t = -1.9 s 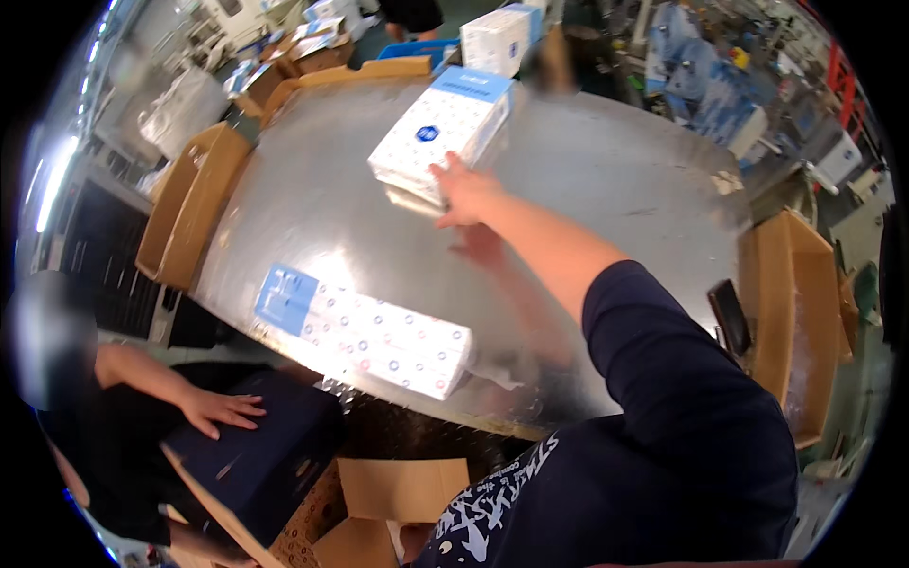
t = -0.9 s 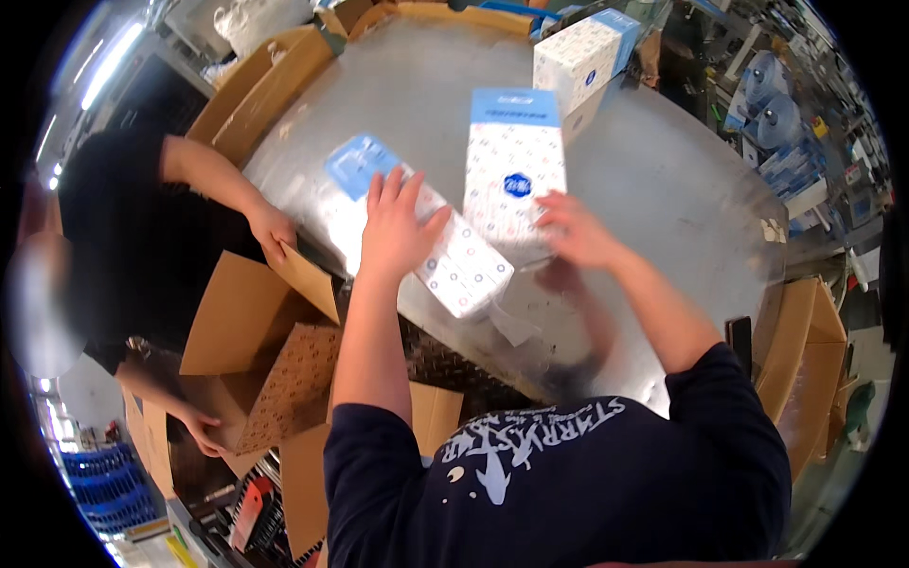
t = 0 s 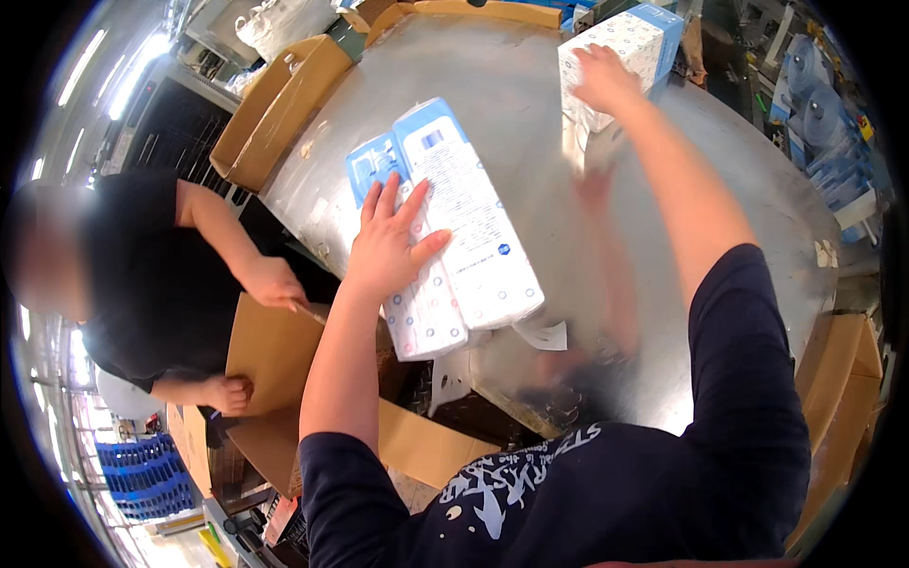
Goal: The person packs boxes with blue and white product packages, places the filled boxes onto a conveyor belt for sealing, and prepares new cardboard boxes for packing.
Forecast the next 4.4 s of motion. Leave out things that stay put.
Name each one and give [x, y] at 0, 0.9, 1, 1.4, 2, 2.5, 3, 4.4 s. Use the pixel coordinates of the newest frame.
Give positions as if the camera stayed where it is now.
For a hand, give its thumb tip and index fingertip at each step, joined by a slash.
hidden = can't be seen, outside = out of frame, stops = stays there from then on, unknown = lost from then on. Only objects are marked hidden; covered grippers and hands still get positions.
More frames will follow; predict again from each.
blue and white tissue pack: [405, 248] [487, 368] [467, 386] [297, 542] [374, 527] [367, 549] [367, 549] hidden
blue and white tissue pack: [469, 213] [563, 340] [551, 345] [322, 421] outside outside outside hidden
blue and white tissue pack: [619, 64] [639, 335] [634, 335] [536, 472] outside outside outside hidden
brown and navy cardboard box: [408, 469] [408, 469] [408, 469] [408, 469] [408, 469] [418, 528] [400, 546] [287, 547]
left hand: [449, 235]/[424, 184] [482, 389]/[466, 333] [476, 425]/[440, 355] [379, 557]/[345, 533] [367, 525]/[349, 508] outside outside [309, 534]/[288, 529]
right hand: [565, 91]/[571, 69] [645, 282]/[623, 289] [638, 272]/[610, 276] [463, 440]/[433, 387] [454, 533]/[450, 510] [488, 486]/[463, 446] [446, 530]/[413, 515] [303, 491]/[308, 473]

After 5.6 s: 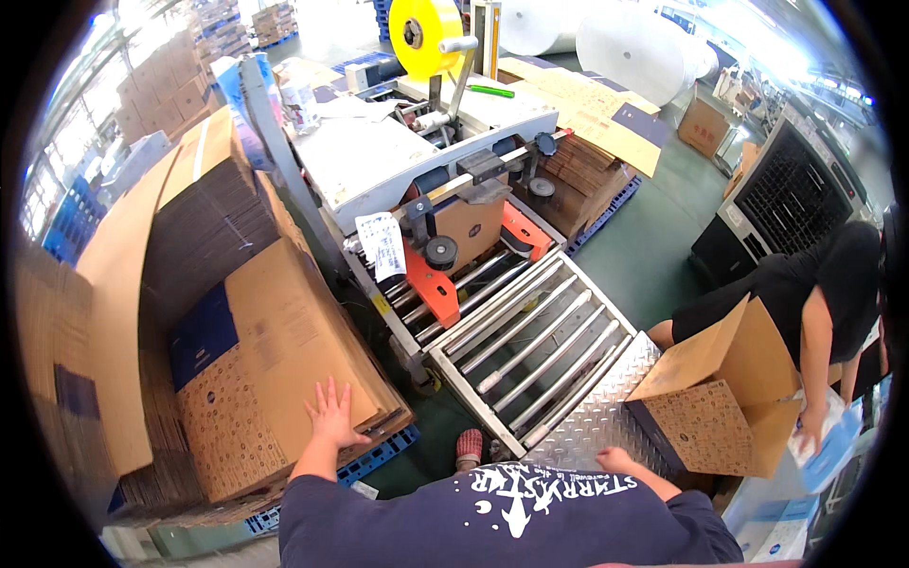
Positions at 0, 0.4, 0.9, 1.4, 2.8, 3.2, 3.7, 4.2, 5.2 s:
brown and navy cardboard box: [277, 369] outside outside [706, 540] [749, 488] [729, 493] [738, 459] [705, 460] [698, 504]
left hand: [365, 425]/[350, 380] [409, 479]/[423, 451] outside [719, 402]/[732, 367] [640, 452]/[675, 400] [612, 420]/[618, 405] [554, 359]/[554, 345] [609, 408]/[623, 388] [590, 470]/[608, 442]
right hand: [592, 460]/[596, 457] [568, 481]/[565, 470] [630, 564]/[623, 532] outside/[697, 533] [779, 441]/[789, 415] [712, 502]/[728, 478] [725, 490]/[714, 471] [714, 504]/[729, 480] [677, 545]/[696, 528]

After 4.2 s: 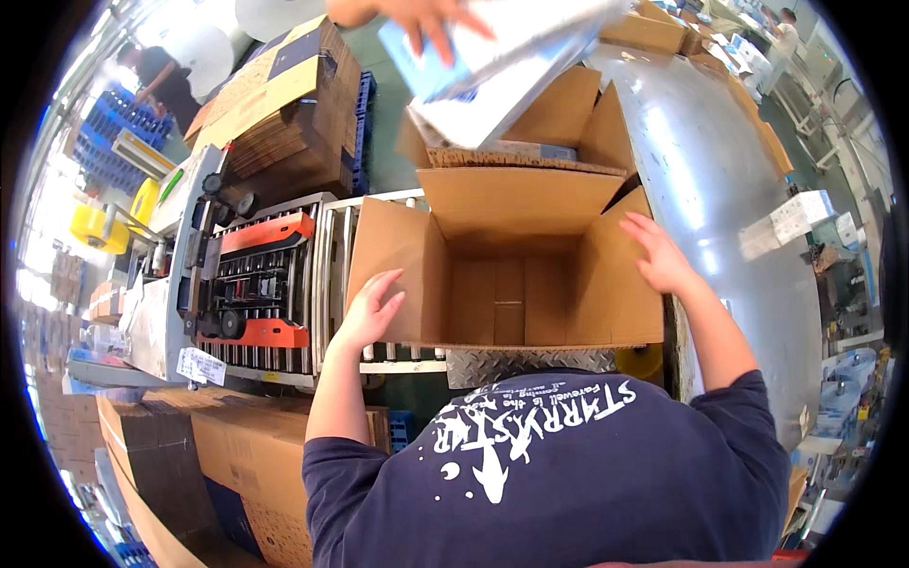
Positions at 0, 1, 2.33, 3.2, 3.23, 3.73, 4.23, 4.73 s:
brown and navy cardboard box: [504, 270] [556, 277] [539, 273] [508, 262] stops
blue and white tissue pack: hidden [815, 235] [815, 235] [781, 213] [781, 216] [720, 238] [711, 245] [711, 245]
blue and white tissue pack: hidden [819, 205] [819, 205] [819, 205] [819, 205] [819, 205] [787, 209] [755, 242]
blue and white tissue pack: hidden hidden hidden [818, 244] [818, 244] [818, 244] [818, 244] [795, 233]
left hand: [406, 300]/[402, 272] [484, 339]/[478, 302] [467, 328]/[462, 293] [528, 280]/[515, 260] [554, 270]/[547, 245] [701, 275]/[691, 237] [670, 244]/[654, 232] [682, 247]/[669, 234]
right hand: [633, 261]/[623, 227] [654, 316]/[658, 285] [639, 312]/[641, 292] [778, 243]/[796, 238] [776, 245]/[794, 239] [793, 240]/[804, 231] [788, 249]/[789, 243] [797, 254]/[814, 241]

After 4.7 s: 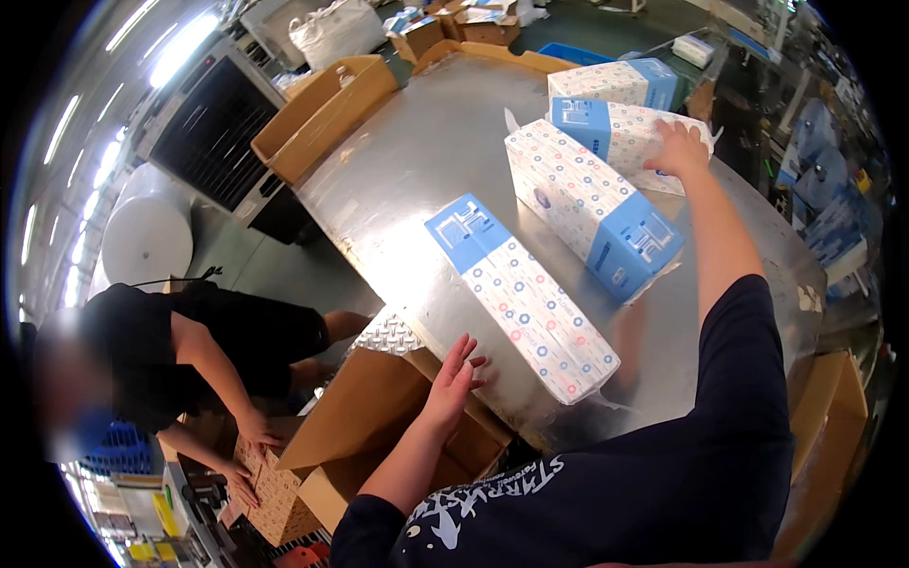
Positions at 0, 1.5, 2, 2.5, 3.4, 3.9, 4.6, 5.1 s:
blue and white tissue pack: [521, 298] [469, 350] [343, 346] [384, 458] hidden hidden hidden hidden
blue and white tissue pack: [594, 206] [552, 308] [513, 299] [412, 490] hidden hidden hidden hidden
blue and white tissue pack: [632, 142] [625, 306] [650, 329] hidden hidden hidden hidden hidden
blue and white tissue pack: [614, 85] [614, 85] [614, 85] [614, 85] [614, 85] [614, 85] [614, 85] [624, 238]
left hand: [469, 362]/[465, 335] [487, 423]/[463, 359] [395, 501]/[385, 464] [377, 459]/[373, 445] [418, 469]/[406, 435] [455, 459]/[443, 434] [541, 239]/[566, 182] [673, 175]/[659, 149]
right hand: [653, 164]/[662, 123] [652, 299]/[628, 277] [586, 422]/[587, 382] [532, 473]/[525, 437] [754, 487]/[742, 496] [726, 507]/[717, 511] [732, 495]/[728, 493] [732, 496]/[732, 490]

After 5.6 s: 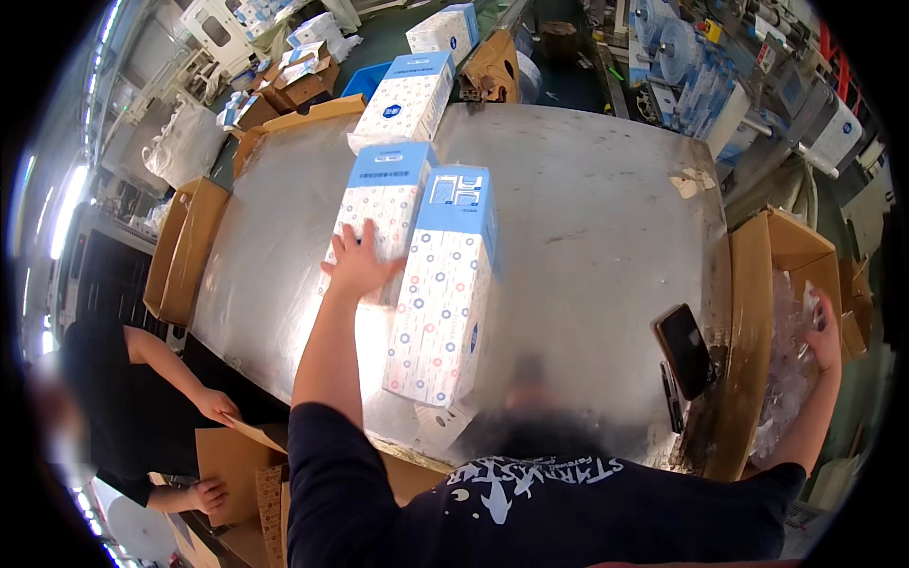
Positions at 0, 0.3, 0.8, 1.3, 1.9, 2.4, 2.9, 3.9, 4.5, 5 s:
blue and white tissue pack: [443, 284] [444, 285] [619, 289] [619, 289] [619, 289] [619, 289] [619, 289] [619, 289] [619, 289] [415, 404]
blue and white tissue pack: [381, 216] [368, 284] [481, 339] [481, 339] [481, 339] [481, 339] [481, 339] [481, 339] [481, 339] [355, 454]
blue and white tissue pack: [405, 102] [405, 102] [405, 102] [360, 292] [329, 372] [329, 372] [329, 372] [329, 372] [391, 350] [273, 466]
small clear plastic piece: [811, 302] [699, 315] [689, 303] [678, 290] [367, 511] [410, 500] [372, 497] hidden hidden hidden
left hand: [402, 263]/[363, 223] [367, 325]/[322, 289] [364, 271]/[346, 238] [405, 393]/[399, 363] [350, 516]/[346, 508] [405, 509]/[403, 502] [360, 502]/[372, 490] [339, 469]/[329, 457] [413, 380]/[387, 344] [352, 524]/[296, 476]
right hand: [807, 337]/[812, 294] [711, 340]/[698, 294] [691, 336]/[691, 296] [674, 302]/[675, 297] [399, 512]/[376, 501] [618, 366]/[604, 347] [357, 496]/[360, 482] [523, 310]/[530, 280] [564, 239]/[555, 218] [468, 340]/[438, 357]

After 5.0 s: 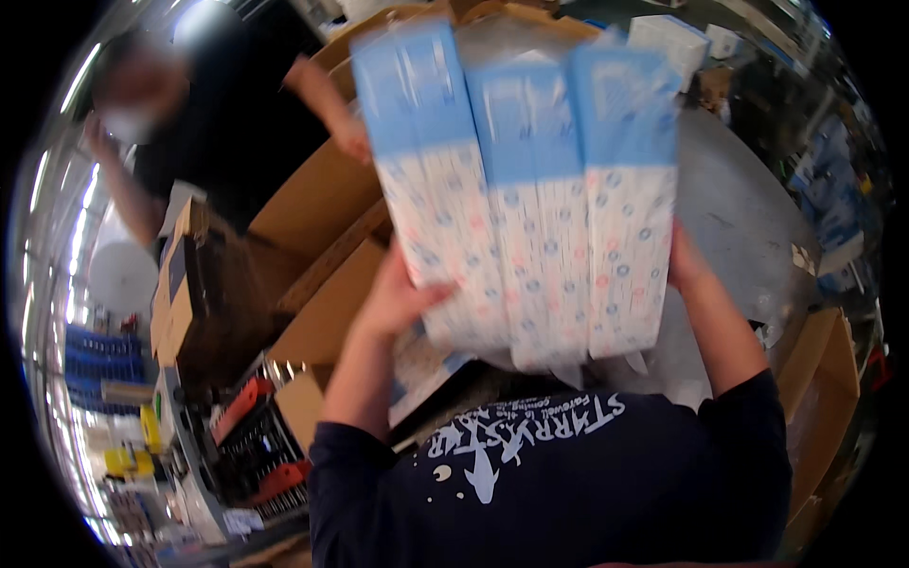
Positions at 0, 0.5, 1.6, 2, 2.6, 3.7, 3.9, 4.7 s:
brown and navy cardboard box: [366, 348] [366, 348] [349, 411] [336, 397] [289, 397] [214, 450] [215, 468] [215, 468]
blue and white tissue pack: [625, 199] [327, 457] [327, 457] hidden hidden hidden hidden hidden
blue and white tissue pack: [537, 213] [314, 425] [314, 425] [314, 425] hidden hidden hidden hidden
blue and white tissue pack: [433, 185] [349, 336] [347, 371] hidden hidden hidden hidden hidden
left hand: [453, 288]/[428, 219] [317, 376]/[314, 364] [374, 520]/[373, 484] [359, 424]/[315, 407] [264, 385]/[248, 379] [250, 452]/[232, 447] [285, 489]/[264, 486] [371, 554]/[344, 562]
right hand: [657, 204]/[620, 208] [475, 327]/[469, 313] [408, 322]/[400, 322] [316, 310]/[329, 297] [339, 355]/[354, 333] [370, 442]/[371, 437] [408, 405]/[410, 396] [505, 340]/[505, 331]

